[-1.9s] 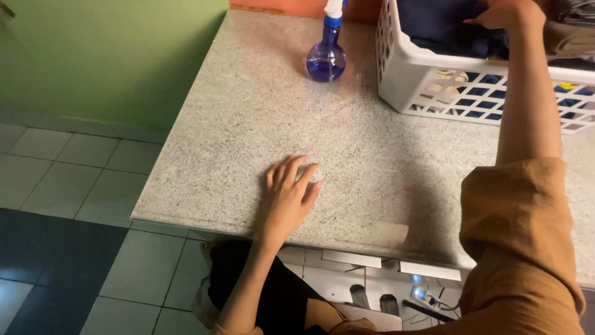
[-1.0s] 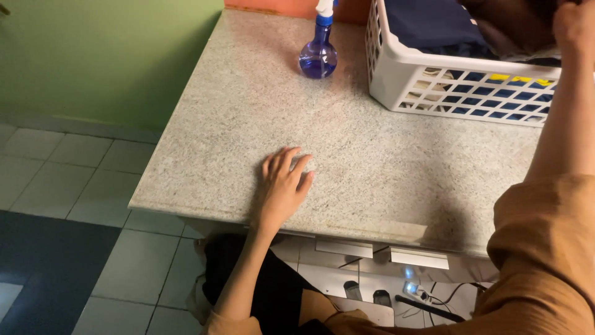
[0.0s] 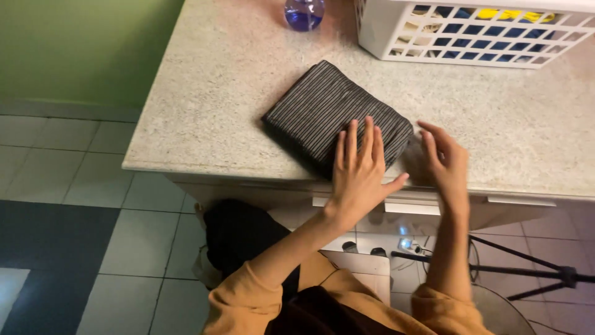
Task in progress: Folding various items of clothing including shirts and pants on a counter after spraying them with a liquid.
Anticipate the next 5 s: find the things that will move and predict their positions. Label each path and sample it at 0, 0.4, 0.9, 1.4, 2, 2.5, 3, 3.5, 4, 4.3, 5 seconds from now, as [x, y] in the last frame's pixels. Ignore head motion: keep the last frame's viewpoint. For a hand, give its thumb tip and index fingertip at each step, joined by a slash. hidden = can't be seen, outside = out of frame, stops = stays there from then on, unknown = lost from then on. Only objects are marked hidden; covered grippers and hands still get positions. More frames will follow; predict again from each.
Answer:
black striped shirt: [337, 119] [344, 115] [263, 135] [273, 128] [329, 140] [320, 135] [345, 126] [354, 139] [355, 161] [360, 144] [367, 144]
left hand: [402, 171]/[376, 131] [365, 143]/[371, 126] [203, 179]/[140, 176] [209, 161]/[218, 140] [278, 198]/[273, 147] [127, 135]/[92, 140] [245, 143]/[257, 133] [231, 149]/[241, 122] [249, 139]/[244, 124] [234, 40]/[219, 23] [281, 97]/[265, 76]
right hand: [423, 134]/[416, 122] [418, 140]/[411, 127] [410, 144]/[406, 135] [326, 167]/[316, 134] [463, 148]/[466, 130] [502, 142]/[510, 143] unknown

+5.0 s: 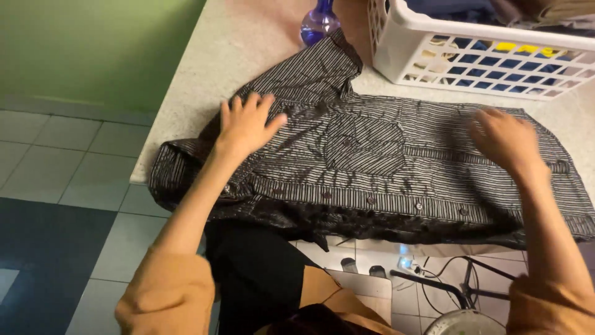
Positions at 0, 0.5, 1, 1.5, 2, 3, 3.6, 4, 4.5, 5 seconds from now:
black striped shirt: [367, 163] [360, 158] [360, 159] [352, 156] stops
blue spray bottle: [320, 22] [320, 22] [320, 22] [320, 22] [305, 15] [411, 271] [557, 282] [575, 261] [347, 48] [338, 23]
left hand: [285, 114]/[270, 91] [282, 68]/[272, 68] [272, 75]/[269, 69] [277, 89]/[279, 77] [269, 87]/[274, 79] [259, 114]/[260, 96] [255, 115]/[257, 98] [255, 114]/[256, 101] [254, 109]/[248, 122] [254, 106]/[250, 119]
right hand: [464, 125]/[466, 112] [330, 89]/[328, 76] [318, 97]/[303, 80] [324, 2]/outside outside [379, 256]/[343, 218] [534, 254]/[528, 255] [553, 236]/[568, 200] [348, 20]/[356, 4] [331, 11]/outside

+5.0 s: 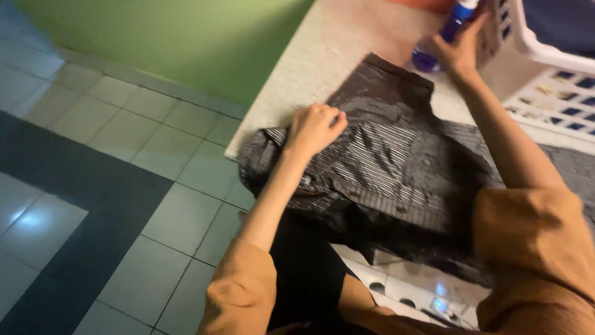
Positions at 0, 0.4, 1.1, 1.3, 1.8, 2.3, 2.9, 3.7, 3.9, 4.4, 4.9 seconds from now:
black striped shirt: [409, 181] [409, 181] [449, 179] [456, 176] [438, 161] [438, 161] [465, 185] [449, 182] [440, 160] [413, 134] [444, 152]
blue spray bottle: [437, 47] [438, 57] [438, 57] [438, 57] [438, 42] [453, 269] outside [439, 258] [448, 78] [436, 39] [427, 55]
left hand: [342, 114]/[332, 125] [362, 141]/[343, 116] [368, 105]/[357, 81] [356, 94]/[355, 85] [344, 82]/[347, 85] [344, 83]/[348, 83] [331, 92]/[335, 83] [359, 141]/[355, 113] [356, 153]/[354, 125] [351, 151]/[347, 124] [359, 75]/[354, 63]
right hand: [431, 34]/[484, 9] [555, 223]/[549, 194] outside [526, 130]/[535, 109] [443, 8]/outside [425, 249]/[422, 231] outside [432, 252]/[435, 241] [460, 46]/[470, 49] outside [503, 116]/[496, 104]

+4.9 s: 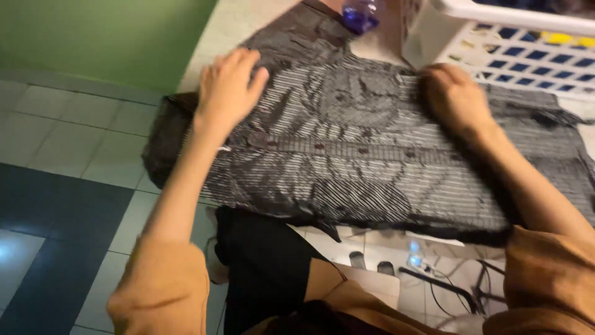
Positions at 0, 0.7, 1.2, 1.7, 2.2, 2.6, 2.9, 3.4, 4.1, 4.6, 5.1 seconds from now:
black striped shirt: [363, 144] [381, 159] [368, 195] [373, 171] [365, 191] [355, 193] [336, 192] [340, 194] [365, 189] [363, 181] [367, 162]
left hand: [264, 69]/[257, 54] [253, 66]/[245, 61] [237, 148]/[234, 132] [241, 104]/[234, 93] [201, 114]/[210, 104] [233, 119]/[240, 99] [230, 121]/[237, 101] [218, 113]/[216, 88] [241, 131]/[243, 104] [232, 130]/[220, 98] [230, 79]/[219, 45]
right hand: [429, 87]/[422, 75] [531, 128]/[537, 104] [560, 189]/[584, 180] [573, 140]/[581, 131] [512, 149]/[497, 134] [321, 107]/[324, 88] [325, 239]/[306, 223] [369, 176]/[389, 188] [362, 131]/[364, 121] [504, 163]/[510, 139] [512, 128]/[522, 108]

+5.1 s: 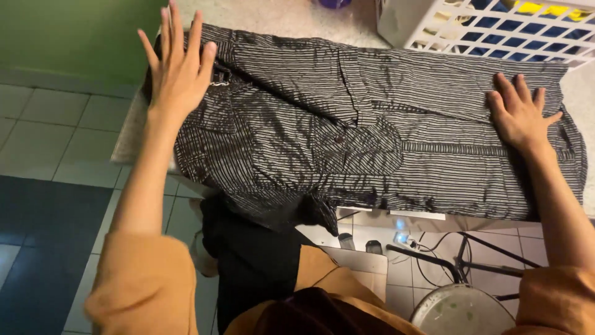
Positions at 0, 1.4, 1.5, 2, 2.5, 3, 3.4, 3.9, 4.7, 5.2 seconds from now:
black striped shirt: [363, 126] [367, 100] [368, 100] [362, 99] [365, 98] [356, 101] [359, 96] [410, 92] [417, 101] [353, 111]
left hand: [218, 48]/[204, 13] [224, 75]/[218, 81] [226, 79]/[220, 79] [247, 104]/[227, 74] [251, 127]/[242, 119] [210, 118]/[193, 112] [206, 118]/[188, 121] [368, 119]/[378, 108] [304, 103]/[278, 99] [215, 99]/[218, 85]
right hand: [493, 90]/[499, 72] [532, 114]/[549, 93] [528, 110]/[545, 89] [340, 79]/[346, 81] [372, 89]/[386, 54] [304, 118]/[292, 92] [305, 116]/[294, 90] [439, 28]/[415, 14] [372, 39]/[373, 31] [298, 131]/[279, 101]

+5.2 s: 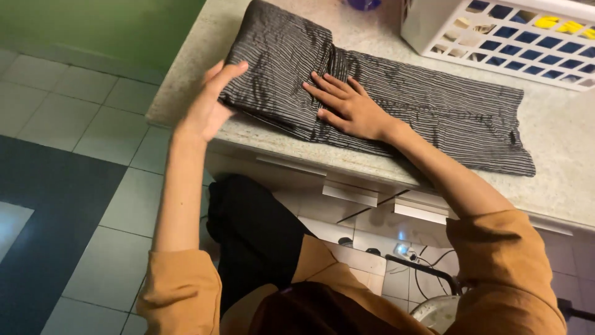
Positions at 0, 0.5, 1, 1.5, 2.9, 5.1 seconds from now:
black striped shirt: [372, 98] [418, 100] [426, 104] [363, 99] [421, 171] hidden
left hand: [249, 68]/[251, 61] [389, 136]/[414, 95] [365, 98]/[347, 78] [303, 65]/[305, 70] [419, 219]/[446, 207] [313, 104]/[311, 104]
right hand: [318, 113]/[304, 84] [450, 21]/[407, 43] [426, 67]/[436, 42] [352, 78]/[342, 58] [498, 223]/[445, 200] [413, 155]/[417, 163]

